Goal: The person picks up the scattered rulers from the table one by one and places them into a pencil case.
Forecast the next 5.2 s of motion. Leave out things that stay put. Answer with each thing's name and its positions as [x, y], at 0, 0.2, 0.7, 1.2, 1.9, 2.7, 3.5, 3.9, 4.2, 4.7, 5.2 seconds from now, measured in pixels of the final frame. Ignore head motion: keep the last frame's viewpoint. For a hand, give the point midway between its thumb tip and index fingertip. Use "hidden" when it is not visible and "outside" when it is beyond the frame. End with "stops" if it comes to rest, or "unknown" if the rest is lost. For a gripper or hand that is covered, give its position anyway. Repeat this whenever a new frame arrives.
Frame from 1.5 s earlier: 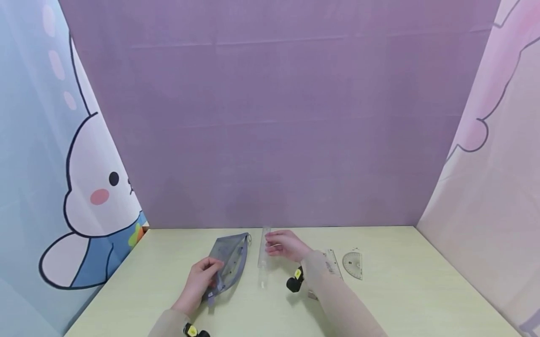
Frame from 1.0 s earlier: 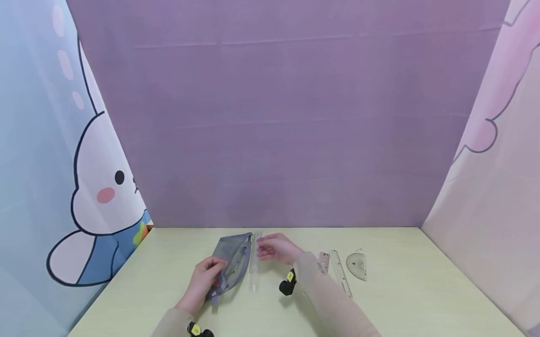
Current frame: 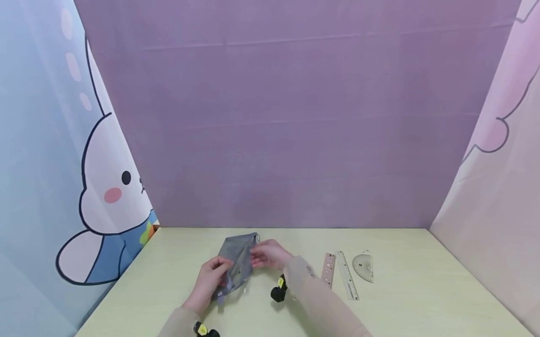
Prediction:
right hand: [247, 253] [246, 253] [242, 256] [239, 256] [240, 257] [240, 257] [298, 250] [320, 252] [326, 254] [328, 254] [330, 256]

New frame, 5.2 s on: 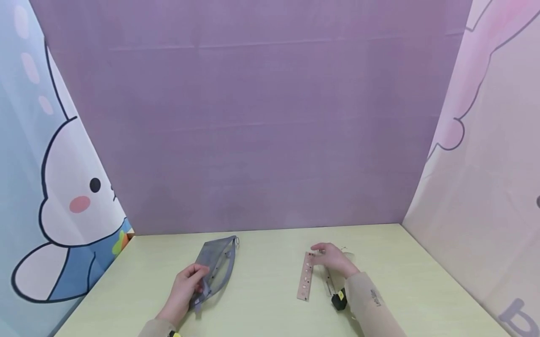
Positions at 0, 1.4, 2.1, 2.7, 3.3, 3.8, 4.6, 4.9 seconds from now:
pink ruler: [305, 276] [305, 276] [305, 275] [306, 275] [306, 270] [304, 268] stops

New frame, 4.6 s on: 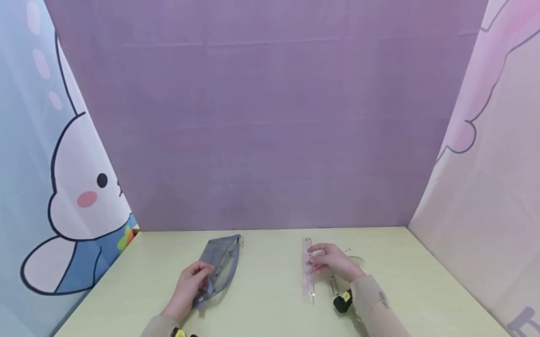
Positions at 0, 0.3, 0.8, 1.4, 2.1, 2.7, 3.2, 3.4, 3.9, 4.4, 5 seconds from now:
pink ruler: [308, 268] [306, 266] [306, 264] [305, 263] [304, 262] [297, 262] [287, 256] [283, 255] [274, 253] [265, 253] [251, 255]
right hand: [307, 256] [307, 255] [306, 253] [305, 253] [304, 253] [297, 252] [288, 246] [284, 244] [275, 243] [265, 243] [251, 246]

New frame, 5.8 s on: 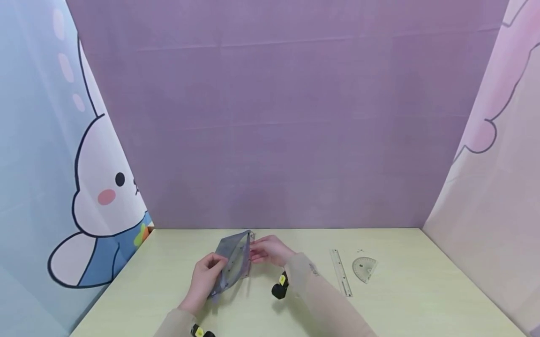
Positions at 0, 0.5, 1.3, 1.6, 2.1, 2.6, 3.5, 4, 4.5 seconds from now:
pink ruler: [248, 256] [240, 260] [236, 262] hidden hidden hidden hidden hidden hidden
right hand: [247, 249] [241, 252] [238, 255] [239, 255] [257, 246] [297, 241] [336, 255] [337, 264] [336, 265]

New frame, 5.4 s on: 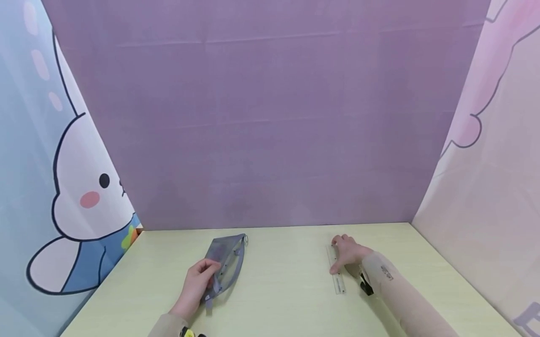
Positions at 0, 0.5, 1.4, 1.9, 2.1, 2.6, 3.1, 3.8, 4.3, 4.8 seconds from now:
clear ruler with black markings: [335, 269] [333, 265] [330, 259] [328, 256] [325, 255] [315, 253] [303, 253] [282, 257] [270, 256] [260, 257]
right hand: [329, 258] [327, 254] [328, 243] [326, 241] [323, 241] [312, 242] [297, 243] [278, 247] [266, 248] [257, 250]

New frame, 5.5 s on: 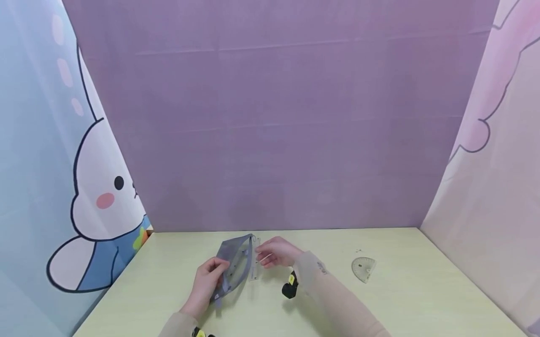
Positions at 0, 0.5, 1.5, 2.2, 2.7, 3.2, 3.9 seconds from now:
clear ruler with black markings: [256, 257] [249, 259] [244, 263] [242, 265] [239, 266] hidden hidden
right hand: [254, 253] [249, 254] [244, 257] [243, 261] [243, 264] [242, 263] [286, 246]

